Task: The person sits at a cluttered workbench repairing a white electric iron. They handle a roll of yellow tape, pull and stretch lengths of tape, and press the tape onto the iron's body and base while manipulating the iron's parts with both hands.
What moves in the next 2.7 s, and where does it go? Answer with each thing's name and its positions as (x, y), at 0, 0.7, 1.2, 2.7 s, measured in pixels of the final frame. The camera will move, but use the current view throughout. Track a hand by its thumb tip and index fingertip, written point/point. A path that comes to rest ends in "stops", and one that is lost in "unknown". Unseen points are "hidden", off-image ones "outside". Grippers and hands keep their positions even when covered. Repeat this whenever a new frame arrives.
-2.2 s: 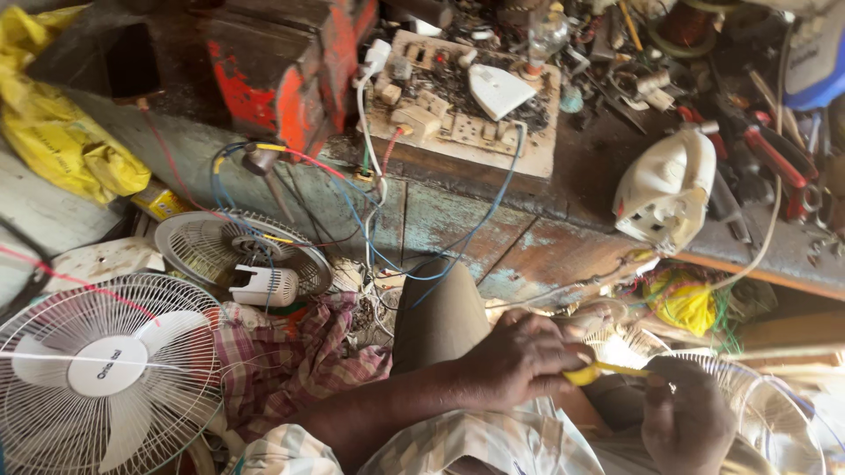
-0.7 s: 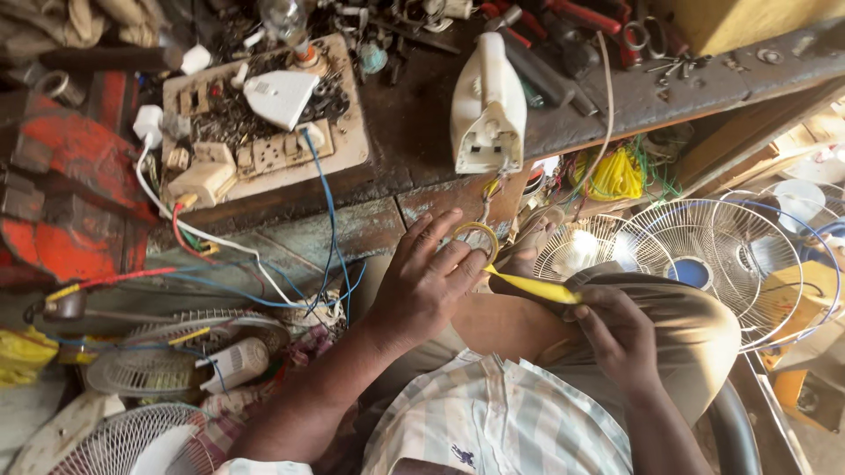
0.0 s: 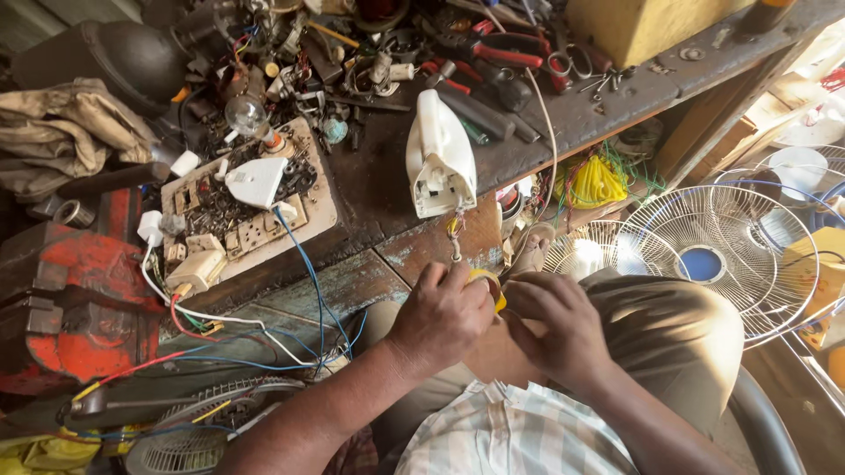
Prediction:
roll of yellow tape: (483, 288) (477, 289) (471, 288) (452, 276)
strip of yellow tape: hidden hidden (501, 327) (520, 309)
left hand: (484, 310)/(475, 307) (482, 308)/(473, 304) (495, 309)/(477, 292) (441, 291)/(426, 269)
right hand: (523, 315)/(522, 286) (501, 308)/(497, 290) (508, 324)/(499, 308) (500, 274)/(501, 260)

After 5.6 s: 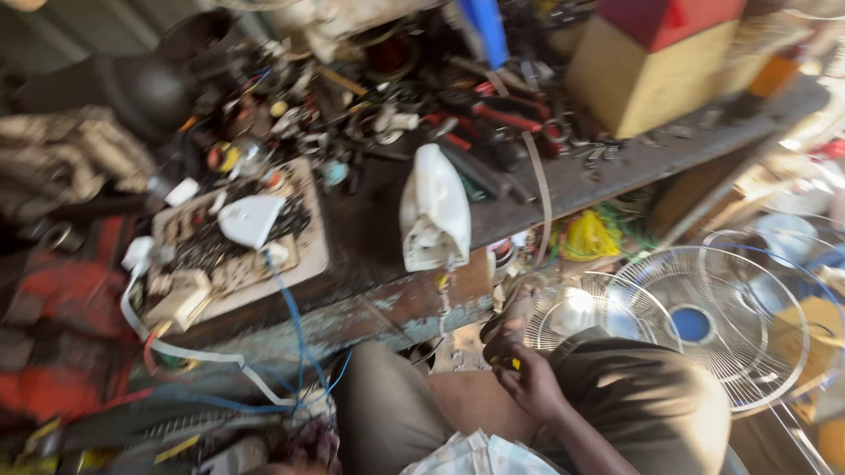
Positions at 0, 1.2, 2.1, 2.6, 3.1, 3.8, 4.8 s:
white electric iron: (434, 211) (434, 211) (434, 211) (434, 211) (434, 209) (426, 214) (412, 217)
strip of yellow tape: (516, 364) (513, 356) (496, 391) (487, 302) (465, 289) (463, 313) (469, 294)
right hand: (491, 364)/(492, 351) (491, 418)/(494, 365) (510, 389)/(500, 381) (496, 302)/(485, 285) (466, 278)/(449, 271) (473, 273)/(442, 268) (473, 287)/(444, 278)

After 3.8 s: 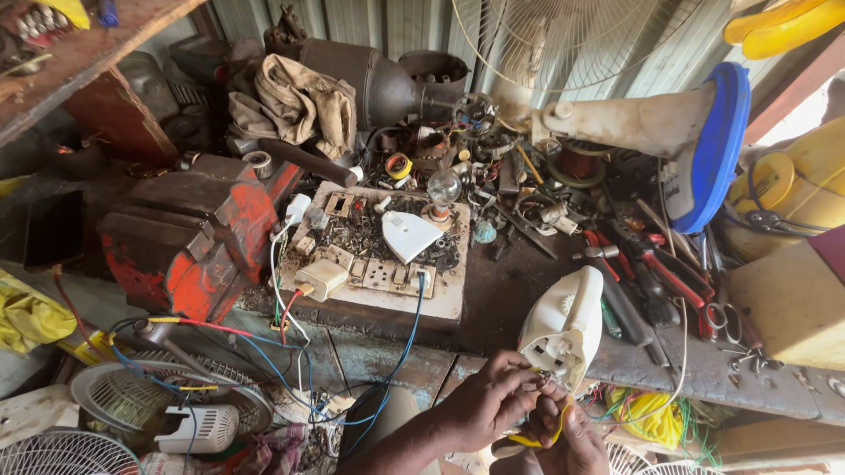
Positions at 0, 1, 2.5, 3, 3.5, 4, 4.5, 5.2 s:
strip of yellow tape: (544, 435) (562, 422) (519, 408) (518, 411) (518, 413) (516, 392) stops
left hand: (530, 403)/(537, 377) (514, 392)/(523, 377) (503, 400)/(501, 393) (507, 400)/(512, 376) (506, 399)/(514, 387) (506, 398)/(511, 389) (511, 397)/(516, 394) (512, 398)/(518, 395)
right hand: (576, 405)/(541, 378) (574, 420)/(539, 389) (523, 399)/(510, 397) (523, 400)/(513, 395) (527, 403)/(518, 397) (523, 406)/(541, 396) (520, 409)/(529, 391) (532, 409)/(525, 386)

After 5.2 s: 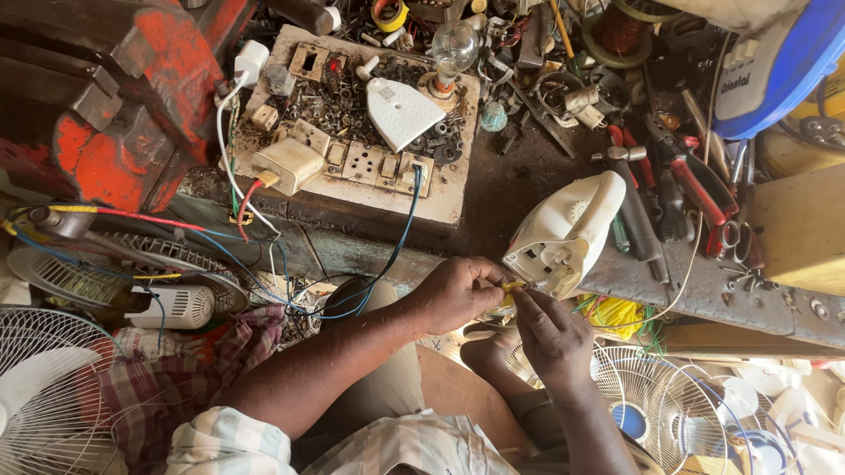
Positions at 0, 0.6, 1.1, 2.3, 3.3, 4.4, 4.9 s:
strip of yellow tape: (510, 293) (515, 313) (524, 308) (516, 289) (512, 291) (511, 290) (512, 301)
left hand: (502, 296)/(507, 293) (503, 303)/(508, 295) (515, 310)/(518, 300) (501, 298)/(510, 279) (507, 282)/(519, 264) (496, 296)/(493, 277) (496, 302)/(492, 280)

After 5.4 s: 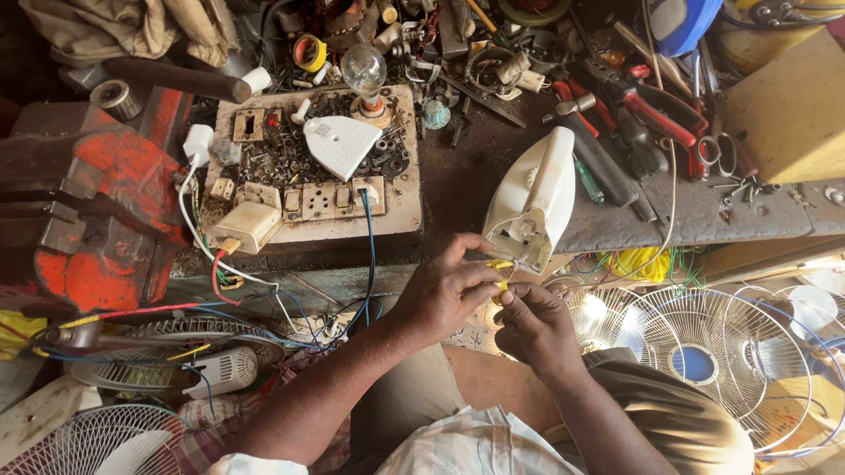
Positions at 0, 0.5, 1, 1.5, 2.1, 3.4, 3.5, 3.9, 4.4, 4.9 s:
strip of yellow tape: (500, 282) (502, 285) (506, 295) (521, 305) (516, 271) (504, 256) (505, 258) (522, 251) (507, 259) (490, 258)
left hand: (497, 293)/(496, 278) (498, 288)/(488, 281) (501, 288)/(505, 281) (520, 305)/(522, 280) (507, 274)/(508, 266) (497, 284)/(495, 273) (495, 285)/(494, 274) (504, 284)/(508, 270) (499, 287)/(503, 268) (490, 289)/(493, 277)
right hand: (509, 296)/(500, 302) (501, 301)/(495, 307) (509, 311)/(504, 315) (525, 300)/(522, 308) (528, 294)/(527, 279) (516, 285)/(507, 270) (516, 285)/(507, 272) (520, 283)/(514, 268) (517, 307)/(511, 283) (506, 307)/(520, 281)

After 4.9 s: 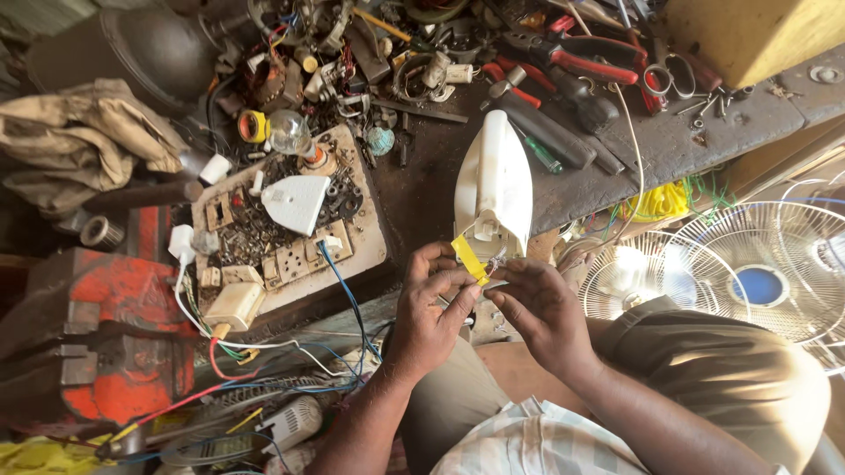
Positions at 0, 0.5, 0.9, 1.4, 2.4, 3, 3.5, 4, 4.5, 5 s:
strip of yellow tape: (470, 260) (470, 272) (483, 282) (493, 284) (483, 291) (498, 289) (500, 260) (492, 255) (491, 268) (483, 269)
left hand: (477, 290)/(476, 278) (478, 300)/(476, 289) (480, 297)/(480, 288) (481, 298)/(480, 285) (472, 289)/(476, 278) (486, 298)/(482, 278) (492, 281)/(484, 276) (485, 292)/(480, 279) (487, 292)/(482, 271) (480, 287)/(476, 277)
right hand: (501, 302)/(509, 272) (494, 297)/(503, 270) (502, 302)/(498, 282) (511, 304)/(506, 305) (511, 303)/(487, 290) (505, 283)/(508, 264) (515, 282)/(522, 267) (516, 296)/(494, 275) (516, 305)/(503, 269) (513, 294)/(519, 266)

